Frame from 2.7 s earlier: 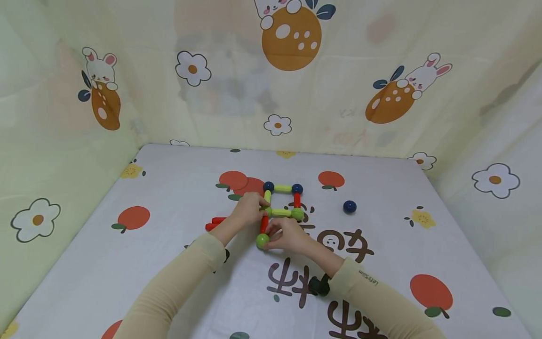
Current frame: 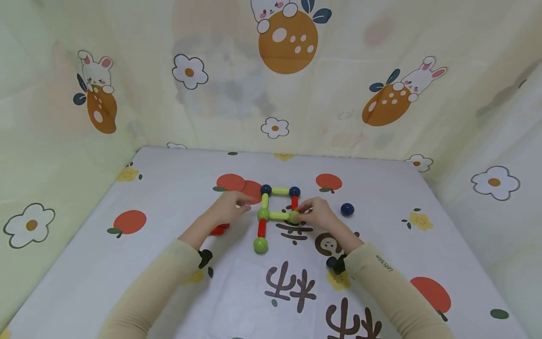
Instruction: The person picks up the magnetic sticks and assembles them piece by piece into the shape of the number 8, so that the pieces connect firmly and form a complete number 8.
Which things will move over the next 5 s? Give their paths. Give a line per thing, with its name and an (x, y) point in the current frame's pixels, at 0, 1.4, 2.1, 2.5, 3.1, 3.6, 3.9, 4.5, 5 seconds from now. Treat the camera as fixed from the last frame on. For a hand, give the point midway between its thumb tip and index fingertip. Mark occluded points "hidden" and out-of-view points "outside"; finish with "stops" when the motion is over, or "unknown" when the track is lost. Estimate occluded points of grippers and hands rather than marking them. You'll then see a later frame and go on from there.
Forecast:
red magnetic stick: (223, 226) (220, 223) (236, 220) (257, 226) (278, 240) (280, 245) stops
left hand: (262, 203) (229, 221) (244, 220) (264, 226) (284, 238) (286, 243) (286, 244) (277, 244) (275, 243)
right hand: (303, 213) (302, 214) (303, 214) (303, 214) (303, 214) (303, 214) (303, 214) (304, 213) (316, 209)

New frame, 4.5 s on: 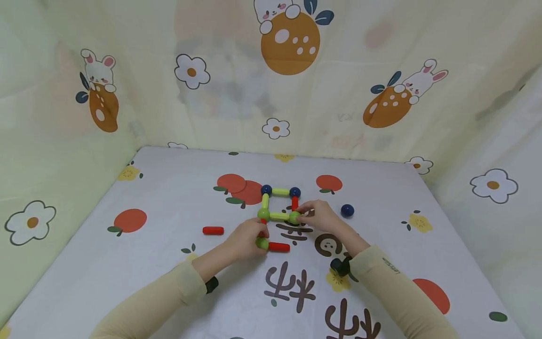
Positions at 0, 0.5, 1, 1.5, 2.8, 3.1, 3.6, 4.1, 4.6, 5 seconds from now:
dark blue magnetic ball: (347, 211) (347, 211) (347, 211) (347, 210) (322, 230) (310, 236) (297, 244) (296, 246) (295, 246) (294, 240)
right hand: (304, 214) (317, 209) (337, 203) (351, 203) (329, 226) (318, 232) (306, 239) (306, 245) (306, 244) (305, 239)

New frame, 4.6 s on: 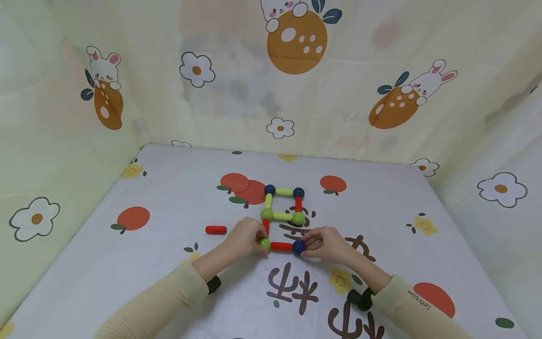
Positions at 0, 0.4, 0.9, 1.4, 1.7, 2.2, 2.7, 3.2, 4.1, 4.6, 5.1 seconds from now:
red magnetic stick: (216, 230) (216, 230) (216, 230) (216, 230) (216, 230) (217, 229) (218, 229) (239, 220) (286, 221) (299, 227) (300, 228)
left hand: (278, 244) (278, 238) (279, 238) (273, 228) (246, 221) (229, 228) (231, 231) (252, 220) (295, 218) (307, 225) (308, 227)

